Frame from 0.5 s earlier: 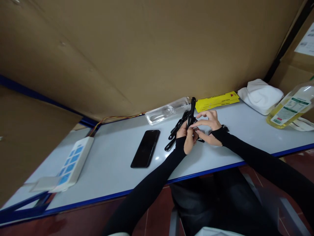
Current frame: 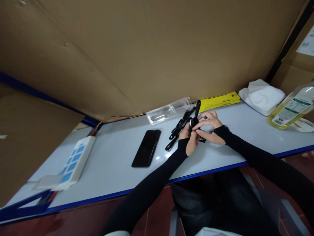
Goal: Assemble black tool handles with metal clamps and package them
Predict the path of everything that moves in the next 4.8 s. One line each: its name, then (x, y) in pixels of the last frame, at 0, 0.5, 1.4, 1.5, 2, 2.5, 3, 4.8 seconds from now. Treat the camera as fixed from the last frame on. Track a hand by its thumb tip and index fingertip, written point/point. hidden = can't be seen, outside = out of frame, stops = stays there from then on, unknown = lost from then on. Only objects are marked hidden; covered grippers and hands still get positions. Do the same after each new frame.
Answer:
right hand: (197, 130)/(193, 127) (200, 125)/(194, 126) (201, 125)/(199, 124) (203, 124)/(198, 126) (203, 126)/(198, 124) (204, 126)/(196, 125) (203, 125)/(199, 129) (205, 125)/(201, 130)

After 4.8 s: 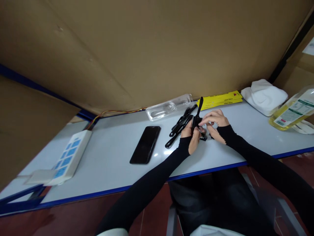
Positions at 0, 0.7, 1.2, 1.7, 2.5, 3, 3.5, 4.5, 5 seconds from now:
black two-armed tool handle: (197, 121) (205, 124) (180, 126) (181, 129) (181, 131) (181, 131) (181, 131) (181, 130) (187, 128)
flat grey metal plate: hidden hidden (202, 131) (202, 131) (202, 131) (202, 131) (202, 131) (203, 131) (207, 115)
clear plastic blister tray: (168, 108) (168, 108) (168, 108) (168, 108) (168, 108) (178, 103) (174, 104) (169, 109) (169, 109)

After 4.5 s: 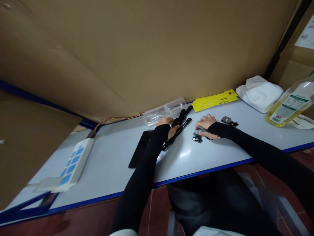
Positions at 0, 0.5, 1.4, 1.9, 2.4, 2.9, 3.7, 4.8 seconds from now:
black two-armed tool handle: (177, 132) (182, 130) (193, 124) (190, 124) (181, 122) (181, 122) (184, 125) (191, 125)
flat grey metal plate: (199, 132) (200, 116) (193, 123) (192, 122) (182, 119) (181, 119) (187, 123) hidden
small black metal clamp: (197, 139) (197, 139) (197, 139) (197, 139) (197, 139) (200, 134) (202, 134) (194, 127)
right hand: (199, 134)/(197, 129) (196, 116)/(201, 112) (196, 124)/(190, 117) (197, 124)/(191, 119) (197, 131)/(193, 127) (197, 128)/(198, 130) (198, 137)/(199, 133) (192, 125)/(191, 120)

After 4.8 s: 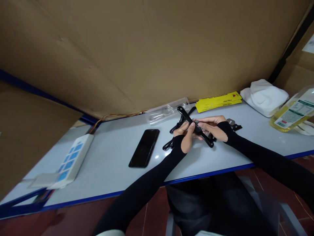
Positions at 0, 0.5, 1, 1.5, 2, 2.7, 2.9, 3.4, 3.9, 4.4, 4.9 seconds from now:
right hand: (197, 126)/(195, 121) (197, 128)/(197, 125) (198, 128)/(196, 125) (204, 123)/(199, 122) (203, 126)/(203, 127) (200, 131)/(197, 133) (199, 133)/(198, 132) (198, 138)/(206, 136) (197, 139)/(200, 133) (197, 139)/(200, 134) (197, 141)/(207, 140)

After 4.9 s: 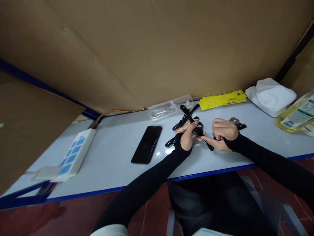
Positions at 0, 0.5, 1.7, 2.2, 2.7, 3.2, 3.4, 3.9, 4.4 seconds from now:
left hand: (198, 121)/(198, 120) (197, 121)/(198, 121) (198, 121)/(199, 121) (199, 120)/(200, 123) (199, 120)/(200, 123) (199, 120)/(201, 123) (200, 120)/(202, 123) (201, 121)/(202, 122) (202, 121)/(204, 123)
right hand: (201, 139)/(212, 139) (201, 136)/(208, 133) (201, 137)/(209, 135) (202, 135)/(210, 133) (202, 136)/(210, 136) (203, 137)/(209, 132) (203, 137)/(208, 132) (204, 130)/(203, 130) (205, 131)/(201, 124)

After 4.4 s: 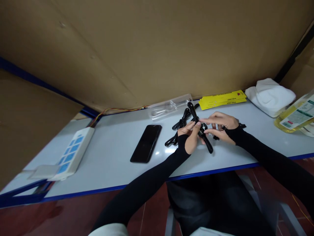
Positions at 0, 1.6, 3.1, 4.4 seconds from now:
black two-armed tool handle: (200, 127) (201, 125) (210, 113) (200, 143)
small black metal clamp: (203, 127) (203, 124) (210, 113) (201, 143)
clear plastic blister tray: (170, 108) (170, 108) (201, 122) (198, 147)
left hand: (202, 121)/(204, 122) (204, 122)/(202, 122) (209, 125)/(202, 113) (210, 138)/(213, 133)
right hand: (205, 130)/(201, 123) (205, 129)/(204, 119) (211, 119)/(207, 111) (224, 105)/(220, 102)

